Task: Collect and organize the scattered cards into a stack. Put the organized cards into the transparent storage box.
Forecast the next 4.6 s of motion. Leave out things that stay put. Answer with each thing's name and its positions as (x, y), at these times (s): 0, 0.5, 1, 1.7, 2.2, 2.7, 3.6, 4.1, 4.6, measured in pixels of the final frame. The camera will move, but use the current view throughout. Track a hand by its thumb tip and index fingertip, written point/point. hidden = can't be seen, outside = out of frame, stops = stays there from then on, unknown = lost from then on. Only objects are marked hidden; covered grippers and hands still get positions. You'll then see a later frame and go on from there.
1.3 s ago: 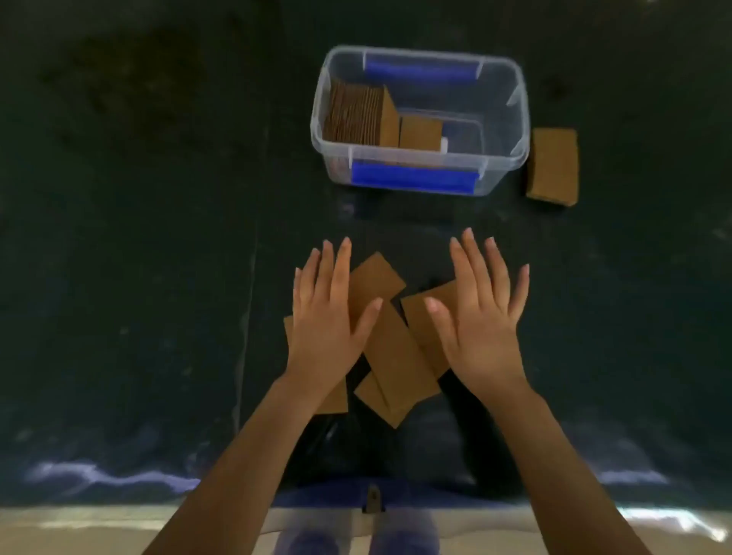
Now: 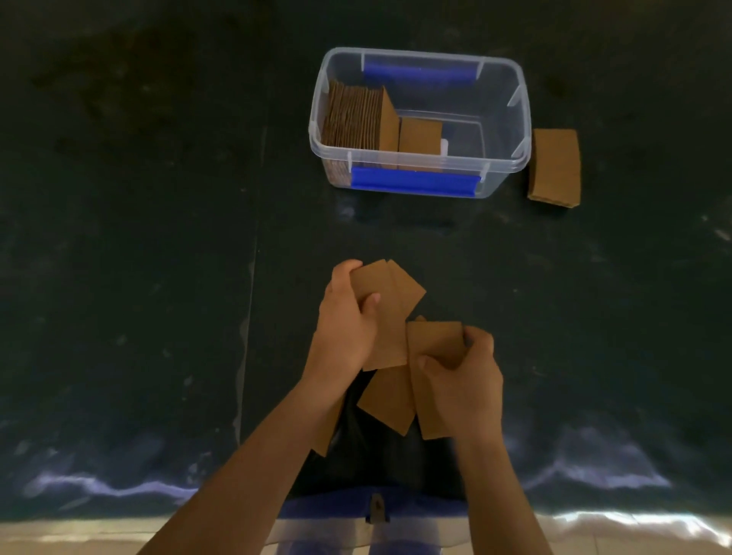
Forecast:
bunch of brown cardboard cards: (395, 332) (405, 306) (361, 277) (290, 359) (471, 264) (585, 200) (576, 138) (576, 137) (549, 188)
left hand: (375, 291)/(359, 260) (364, 274)/(364, 252) (339, 255)/(321, 227) (256, 350)/(260, 311) (433, 251)/(428, 200) (545, 193)/(537, 181) (567, 168)/(527, 133) (566, 168)/(547, 162) (497, 248)/(515, 170)
right hand: (433, 354)/(464, 324) (433, 272)/(451, 250) (386, 320)/(416, 303) (336, 360)/(328, 346) (534, 237)/(481, 261) (607, 206)/(584, 201) (578, 152)/(565, 164) (582, 164)/(567, 155) (524, 210)/(527, 146)

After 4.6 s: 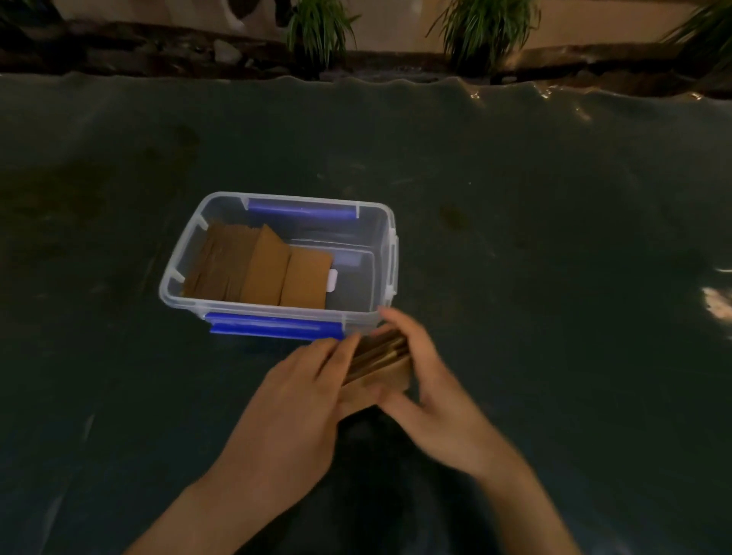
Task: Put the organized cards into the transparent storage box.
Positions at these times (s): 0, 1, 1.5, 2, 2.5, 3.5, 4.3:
bunch of brown cardboard cards: (373, 368) (247, 447) (251, 445) (257, 447) (253, 449) (358, 253) (372, 271)
left hand: (344, 422)/(356, 335) (200, 417)/(221, 396) (231, 478)/(230, 423) (221, 485)/(215, 419) (212, 483)/(216, 437) (373, 289)/(346, 260) (387, 287)/(365, 274)
right hand: (354, 389)/(363, 313) (303, 413)/(294, 401) (301, 415)/(285, 400) (310, 459)/(296, 408) (305, 455)/(295, 421) (363, 244)/(363, 243) (365, 231)/(350, 233)

